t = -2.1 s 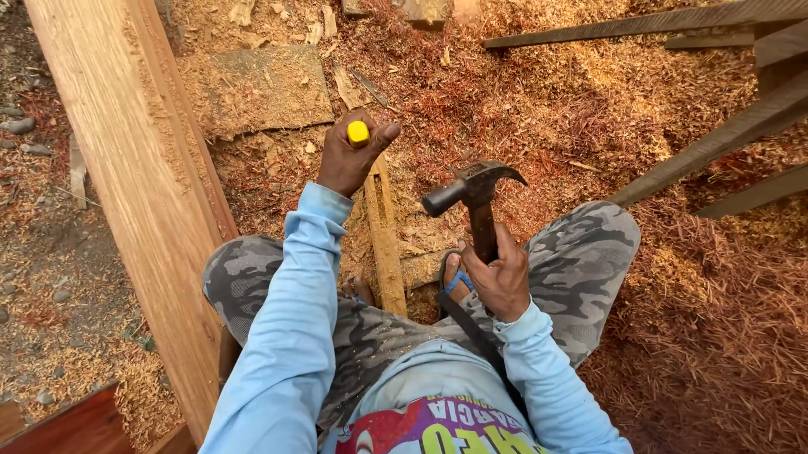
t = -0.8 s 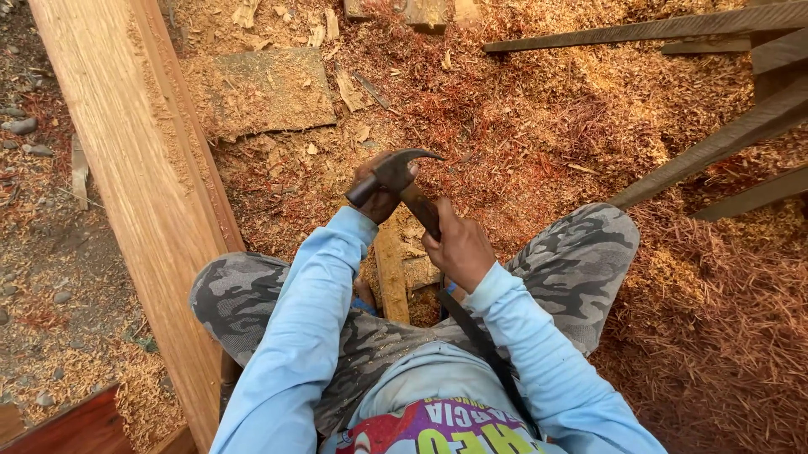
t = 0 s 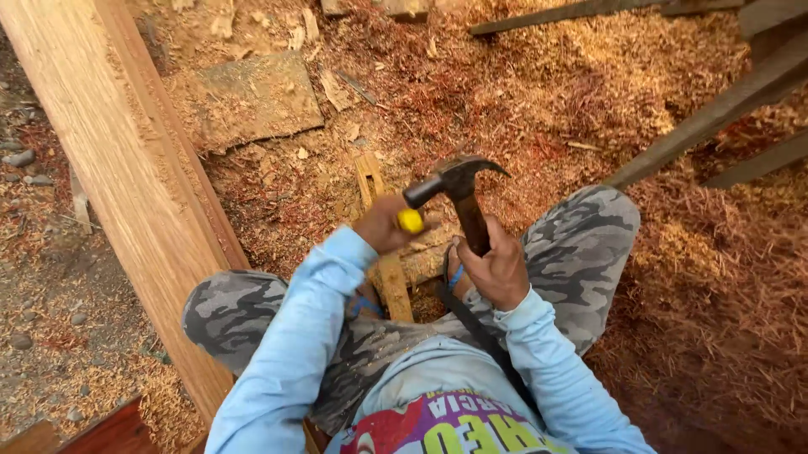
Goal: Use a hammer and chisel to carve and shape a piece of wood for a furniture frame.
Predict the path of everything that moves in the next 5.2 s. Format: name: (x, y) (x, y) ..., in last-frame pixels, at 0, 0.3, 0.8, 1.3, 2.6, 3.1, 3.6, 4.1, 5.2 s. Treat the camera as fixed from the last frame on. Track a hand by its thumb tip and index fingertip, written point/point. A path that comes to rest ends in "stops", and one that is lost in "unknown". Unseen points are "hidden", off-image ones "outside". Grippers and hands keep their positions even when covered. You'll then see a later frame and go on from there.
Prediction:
claw hammer with dark wooden handle: (466, 207) (472, 216) (473, 230) (497, 216) (498, 204) (453, 154) (469, 99) (482, 52) (422, 65)
yellow-handled chisel: (405, 219) (377, 160) (389, 175) (360, 143) (326, 118) (326, 134) (335, 117) (334, 122) (329, 138)
left hand: (423, 226)/(414, 222) (412, 160)/(390, 168) (423, 176)/(398, 176) (393, 141)/(382, 135) (347, 82)/(338, 98) (354, 109)/(342, 126) (358, 82)/(352, 91) (357, 86)/(349, 100) (357, 127)/(349, 147)
right hand: (457, 238)/(470, 231) (457, 244)/(475, 234) (452, 250)/(471, 233) (460, 235)/(477, 213) (472, 238)/(492, 215) (446, 199)/(464, 153) unknown

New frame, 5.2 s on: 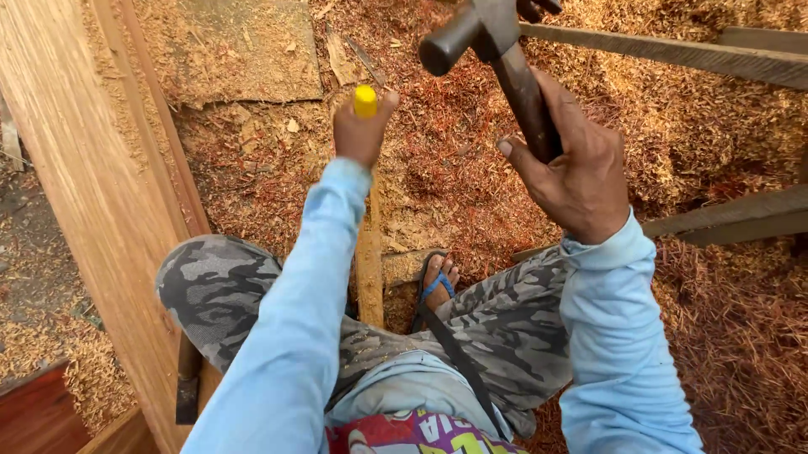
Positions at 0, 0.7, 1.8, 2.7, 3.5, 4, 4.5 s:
claw hammer with dark wooden handle: (515, 76) (530, 114) (562, 96) (487, 100) (529, 85) hidden hidden
yellow-handled chisel: (365, 117) (370, 133) (377, 128) (367, 139) (375, 140) (368, 103) (371, 108)
left hand: (398, 112)/(383, 130) (404, 112)/(390, 121) (410, 107)/(400, 113) (404, 129)/(384, 142) (411, 122)/(390, 132) (401, 75)/(387, 88) (401, 86)/(389, 98)
right hand: (499, 144)/(529, 70) (507, 175)/(545, 110) outside (484, 159)/(506, 84) (511, 150)/(551, 71) unknown

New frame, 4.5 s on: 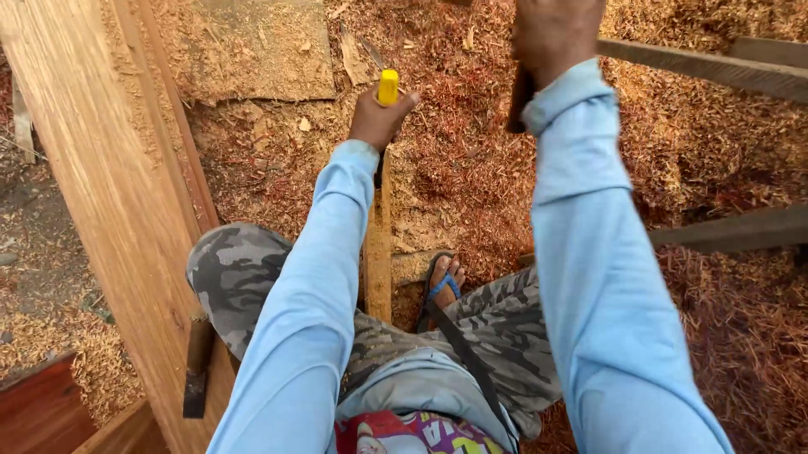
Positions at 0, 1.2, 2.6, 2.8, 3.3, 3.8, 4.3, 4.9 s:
claw hammer with dark wooden handle: hidden (528, 176) (502, 249) (509, 249) (558, 250) (537, 248) (535, 250) (533, 243)
yellow-handled chisel: (385, 116) (346, 168) (195, 277) stops
wooden-handled chisel: (197, 367) (197, 367) (234, 338) (174, 363) (552, 240) (496, 140) (513, 139) (509, 141)
left hand: (415, 96)/(401, 106) (373, 149)/(360, 166) (240, 327)/(208, 306) (187, 327)/(153, 316) (446, 187)/(450, 163) (469, 156)/(472, 133) (462, 155)/(481, 123) (471, 149)/(462, 133)

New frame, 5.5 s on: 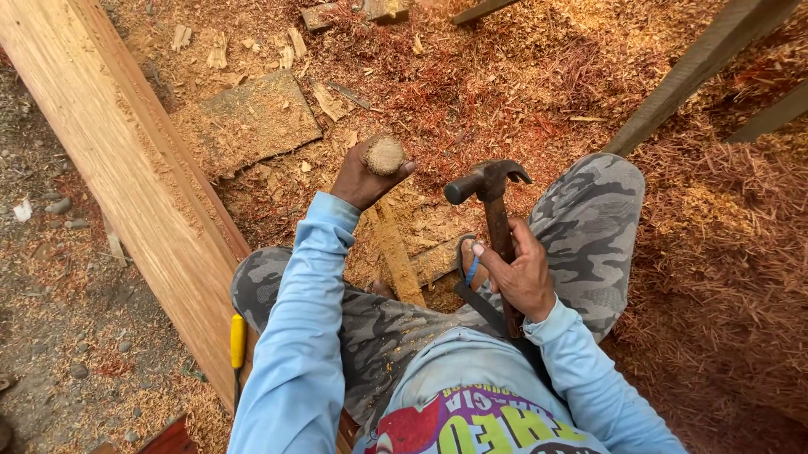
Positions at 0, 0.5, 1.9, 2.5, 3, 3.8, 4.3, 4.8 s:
claw hammer with dark wooden handle: (496, 222) (485, 220) (421, 174) (448, 201) (428, 190) (389, 192) (416, 187) (464, 209)
wooden-handled chisel: (383, 161) (386, 163) hidden (366, 168) (363, 167) (361, 164) (359, 162) (381, 163)
left hand: (415, 168)/(398, 156) (417, 169)/(400, 155) (399, 169)/(399, 150) (389, 165)/(389, 155) (390, 180)/(385, 169) (383, 190)/(380, 166) (375, 166)/(381, 163) (412, 179)/(408, 168)
right hand: (476, 247)/(486, 232) (467, 246)/(478, 229) (427, 209)/(436, 175) (432, 207)/(456, 173) (424, 207)/(438, 167) (423, 231)/(424, 195) (440, 229)/(445, 200) (471, 247)/(477, 227)

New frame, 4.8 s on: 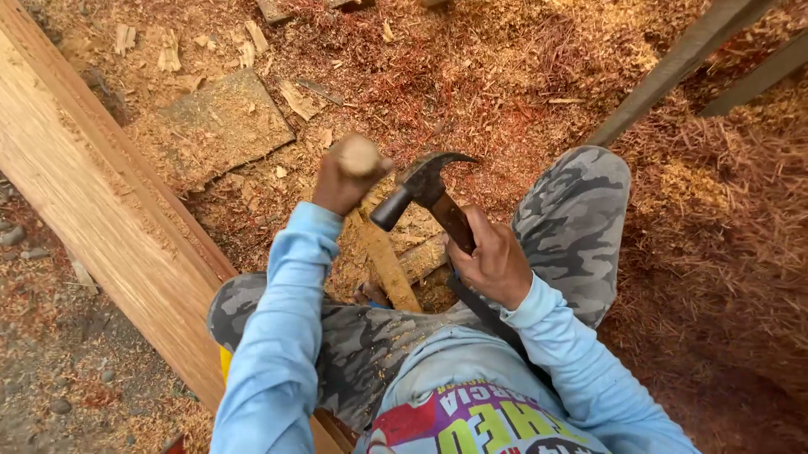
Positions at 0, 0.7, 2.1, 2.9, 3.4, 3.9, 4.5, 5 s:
claw hammer with dark wooden handle: (442, 207) (453, 212) (505, 163) (401, 196) (391, 191) (390, 193) (386, 195) (380, 189)
wooden-handled chisel: (357, 164) (362, 181) (364, 184) hidden hidden (350, 184) hidden hidden
left hand: (389, 179)/(385, 168) (392, 182)/(377, 172) (394, 184)/(377, 171) (394, 188)/(387, 168) (390, 191)/(383, 167) (384, 186)/(375, 170) (353, 179)/(363, 158) (303, 188)/(313, 170)
right hand: (450, 244)/(455, 224) (444, 238)/(456, 222) (463, 193)/(484, 160) (422, 223)/(428, 210) (418, 218)/(423, 200) (412, 220)/(417, 200) (410, 224)/(413, 192) (400, 213)/(394, 176)

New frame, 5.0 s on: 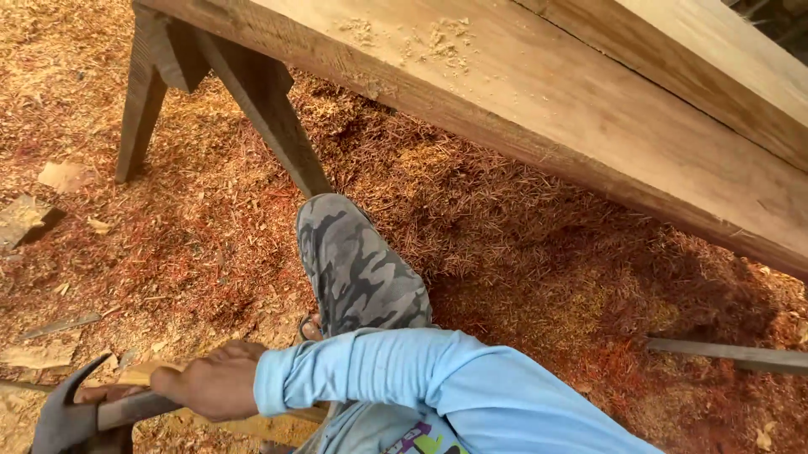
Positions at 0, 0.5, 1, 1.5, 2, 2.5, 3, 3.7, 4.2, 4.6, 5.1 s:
claw hammer with dark wooden handle: (116, 412) (115, 408) (127, 425) (191, 375) (203, 382) (206, 369) (164, 372) (161, 411) (162, 420) (143, 432) (160, 433)
wooden-handled chisel: hidden hidden hidden (224, 411) (126, 403) (141, 400) (144, 402) hidden hidden hidden hidden
left hand: (96, 444)/(92, 417) (83, 422)/(77, 388) (143, 396)/(131, 362) (221, 379)/(215, 377) (161, 375)/(152, 384) (173, 375)/(160, 381) (176, 379)/(159, 374) (174, 397)/(153, 381) (145, 404)/(150, 384) (166, 404)/(152, 391) (184, 411)/(173, 412)
right hand: (160, 409)/(125, 386) (174, 406)/(122, 387) (199, 405)/(159, 386) (224, 394)/(220, 375) (228, 402)/(213, 381) (225, 395)/(219, 373) (182, 402)/(174, 383) (220, 404)/(186, 385) (224, 412)/(189, 394) (203, 422)/(168, 406) (212, 412)/(178, 402)

